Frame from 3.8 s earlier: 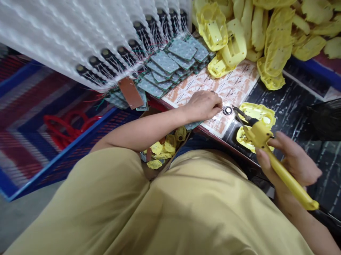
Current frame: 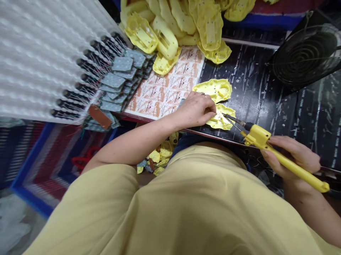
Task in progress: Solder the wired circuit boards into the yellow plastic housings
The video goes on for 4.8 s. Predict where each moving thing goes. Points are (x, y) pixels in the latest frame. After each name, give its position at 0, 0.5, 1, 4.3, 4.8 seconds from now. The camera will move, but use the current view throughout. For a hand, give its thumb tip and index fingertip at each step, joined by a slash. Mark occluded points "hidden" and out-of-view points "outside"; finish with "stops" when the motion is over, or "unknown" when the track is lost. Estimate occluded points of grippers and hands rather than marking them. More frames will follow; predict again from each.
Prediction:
yellow soldering gun: (272, 149) (269, 145) (282, 142) hidden hidden
yellow plastic housing: (141, 33) (141, 33) (141, 33) (179, 18) (188, 36)
left hand: (211, 113)/(212, 116) (212, 113)/(212, 117) (213, 113)/(211, 117) (171, 40)/(182, 12) (107, 43)/(119, 52)
right hand: (259, 147)/(267, 141) (252, 145)/(262, 147) (265, 142)/(282, 129) unknown

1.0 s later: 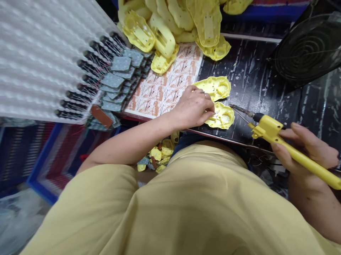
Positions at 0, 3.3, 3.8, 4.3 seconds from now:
yellow soldering gun: (282, 142) hidden hidden (253, 98)
yellow plastic housing: (139, 31) (175, 14) (185, 32) (185, 32)
left hand: (212, 112)/(209, 116) (168, 37)/(178, 7) (105, 43)/(118, 51) (97, 11)/(100, 15)

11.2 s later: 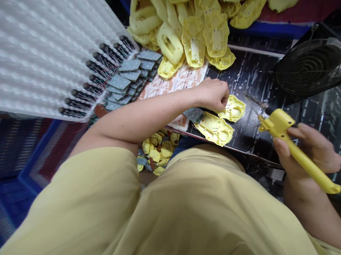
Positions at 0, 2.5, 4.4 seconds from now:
yellow soldering gun: (289, 140) (246, 117) (254, 120)
yellow plastic housing: (169, 67) (204, 87) (216, 97)
left hand: (222, 109)/(226, 106) (205, 89)/(209, 75) (131, 21)/(126, 6)
right hand: (267, 137)/(288, 127) (221, 128)/(226, 119) (232, 121)/(240, 106)

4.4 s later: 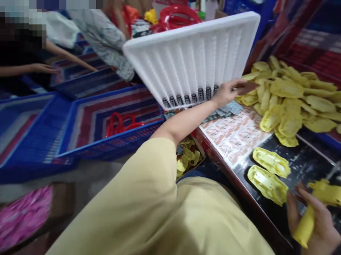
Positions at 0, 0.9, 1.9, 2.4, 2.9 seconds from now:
yellow soldering gun: (314, 207) (316, 183) (297, 196) outside outside
wired circuit board: (246, 87) (275, 170) (236, 168) (233, 170) (231, 169)
left hand: (244, 89)/(248, 83) (275, 153)/(279, 157) (264, 173)/(266, 176) (259, 174)/(256, 176) (258, 174)/(255, 176)
right hand: (285, 191)/(303, 186) (282, 171)/(293, 174) (264, 195)/(277, 188) outside (288, 251)/(290, 253)

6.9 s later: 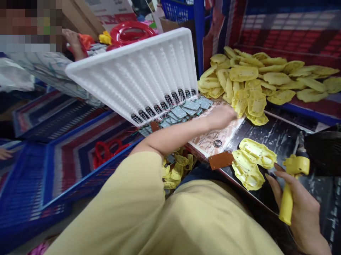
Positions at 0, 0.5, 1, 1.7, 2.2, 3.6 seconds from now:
yellow soldering gun: (291, 181) (283, 170) (281, 173) (282, 163) (293, 180) outside
wired circuit board: hidden hidden hidden (238, 140) (256, 159) hidden
left hand: (232, 116)/(233, 121) (193, 86)/(196, 87) (178, 95)/(179, 99) (236, 127)/(226, 124) (255, 145)/(249, 139) (254, 156)/(255, 158)
right hand: (267, 174)/(272, 168) (260, 169)/(263, 163) (260, 171)/(263, 162) (242, 166)/(257, 159) (265, 170)/(270, 170) (333, 240)/outside

